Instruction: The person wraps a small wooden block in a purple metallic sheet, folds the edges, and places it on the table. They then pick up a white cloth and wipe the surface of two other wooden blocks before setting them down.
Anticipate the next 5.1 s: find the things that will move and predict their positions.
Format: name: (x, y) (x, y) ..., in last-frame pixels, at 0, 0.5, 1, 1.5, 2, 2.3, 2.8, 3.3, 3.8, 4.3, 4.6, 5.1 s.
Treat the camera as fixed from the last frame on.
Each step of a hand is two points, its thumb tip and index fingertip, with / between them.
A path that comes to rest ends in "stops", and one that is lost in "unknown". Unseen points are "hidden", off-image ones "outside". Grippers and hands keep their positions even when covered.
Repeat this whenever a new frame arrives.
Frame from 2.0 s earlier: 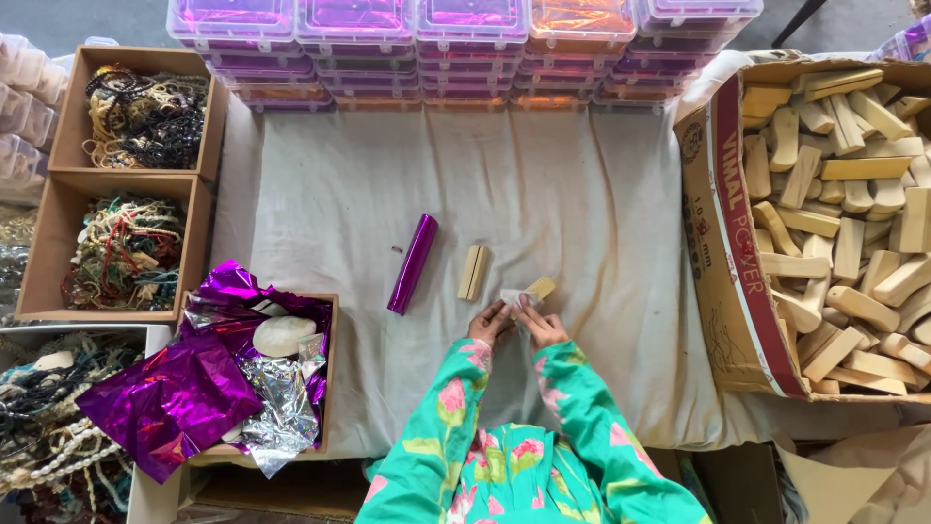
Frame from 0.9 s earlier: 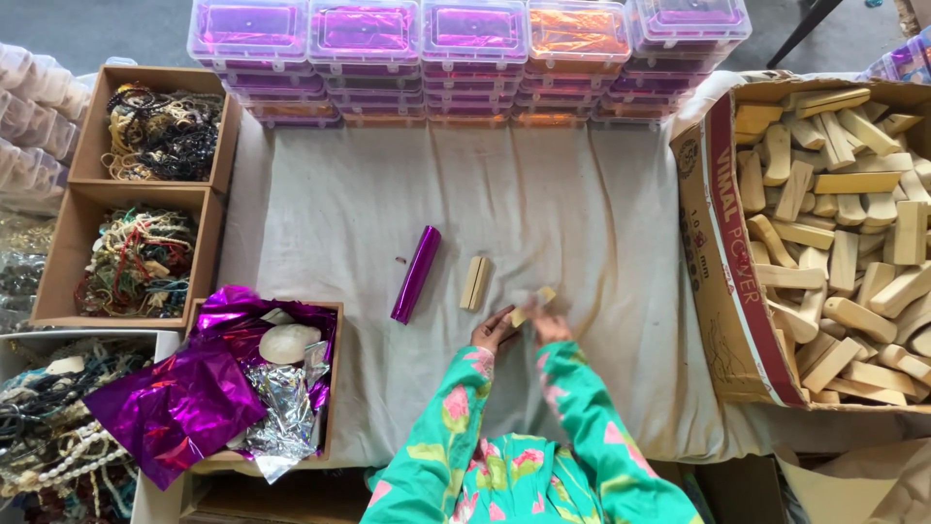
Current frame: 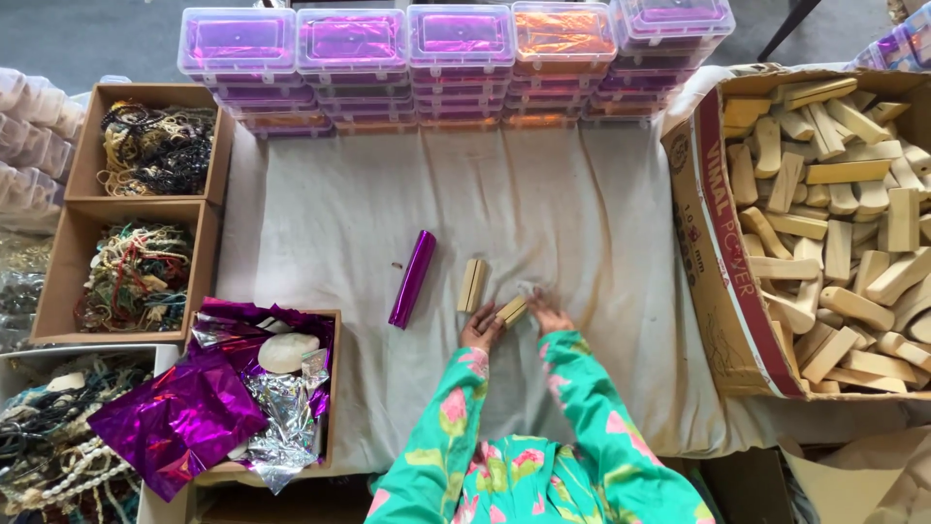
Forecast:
white cloth: (534, 294) (533, 297) (526, 293) (512, 292) (498, 307) (520, 292) (515, 297) (523, 283) (526, 286) (503, 300) (527, 279) (511, 294)
right hand: (545, 325)/(527, 298) (545, 334)/(528, 304) (541, 330)/(520, 303) (527, 326)/(506, 298) (525, 331)/(504, 309) (540, 315)/(517, 294) (531, 326)/(505, 306) (538, 316)/(515, 296) (523, 342)/(499, 323) (528, 322)/(508, 303) (535, 319)/(511, 303) (534, 314)/(514, 297)

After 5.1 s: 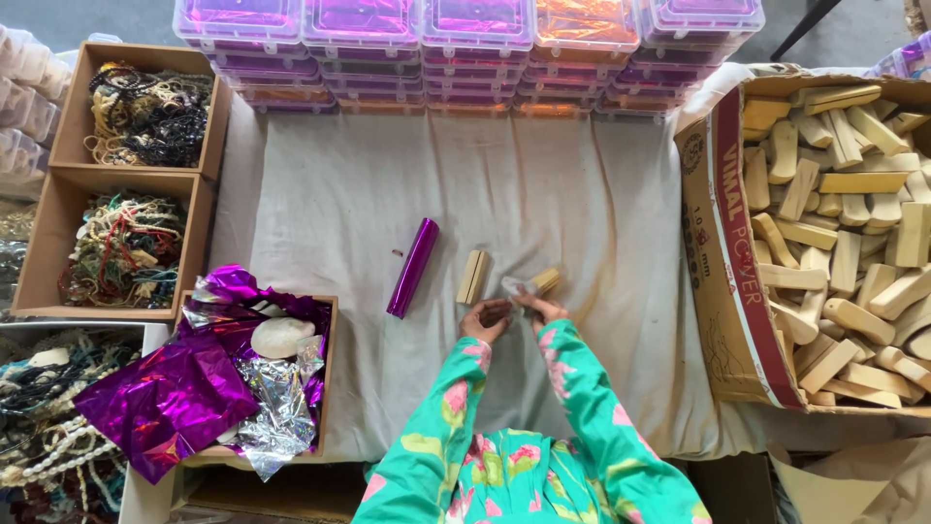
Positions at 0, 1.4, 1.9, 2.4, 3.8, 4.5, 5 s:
left hand: (508, 318)/(505, 301) (516, 310)/(511, 302) (512, 311)/(510, 303) (511, 310)/(508, 301) (507, 308)/(505, 301) (497, 296)/(507, 305) (500, 295)/(507, 305)
right hand: (541, 309)/(522, 291) (539, 313)/(521, 289) (536, 320)/(516, 297) (540, 315)/(520, 295) (531, 302)/(512, 286) (530, 327)/(509, 302) (541, 326)/(518, 302)

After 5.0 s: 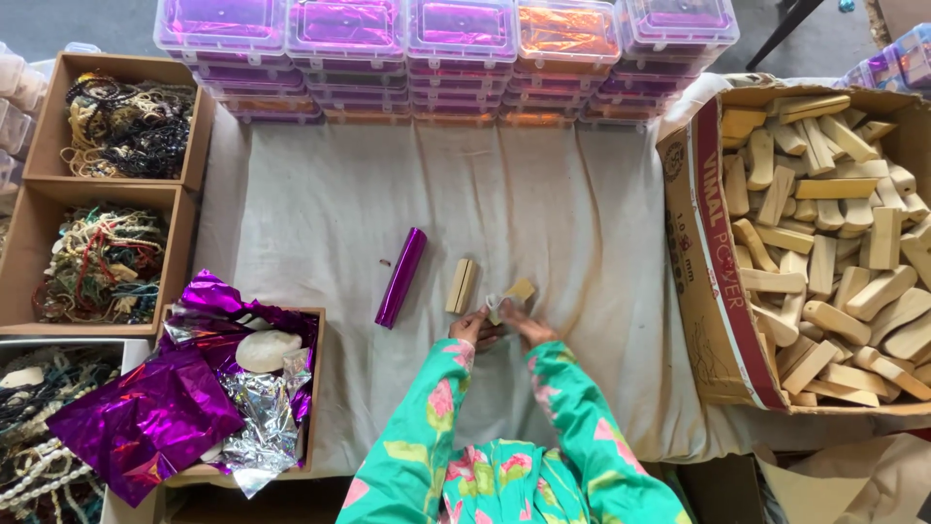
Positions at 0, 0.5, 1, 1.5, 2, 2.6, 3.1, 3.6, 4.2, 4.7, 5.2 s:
white cloth: (498, 304) (524, 280) (515, 282) (513, 286) (518, 289) (510, 293) (498, 312) (534, 294) (573, 267) stops
wooden block: (514, 298) (505, 299) (502, 301) (503, 306) (506, 308) (506, 307) (515, 305) (511, 315) (526, 318) (561, 311) (531, 318)
wooden block: (461, 285) (461, 285) (461, 285) (461, 285) (461, 285) (461, 285) (461, 285) (461, 285) (461, 285) (471, 284) (521, 311)
left hand: (483, 305)/(490, 314) (482, 303)/(491, 314) (483, 303)/(491, 311) (498, 320)/(488, 308) (501, 321)/(490, 309) (499, 322)/(491, 306) (501, 330)/(489, 310) (504, 333)/(487, 312) (493, 324)/(485, 305) (471, 300)/(458, 282) (521, 335)/(510, 301)
right hand: (524, 335)/(501, 311) (522, 341)/(499, 315) (524, 312)/(504, 290) (530, 310)/(508, 289) (537, 308)/(516, 287) (525, 315)/(508, 295) (524, 336)/(503, 313) (539, 320)/(525, 298) (524, 332)/(530, 306) (559, 309)/(557, 303) (532, 316)/(521, 311)

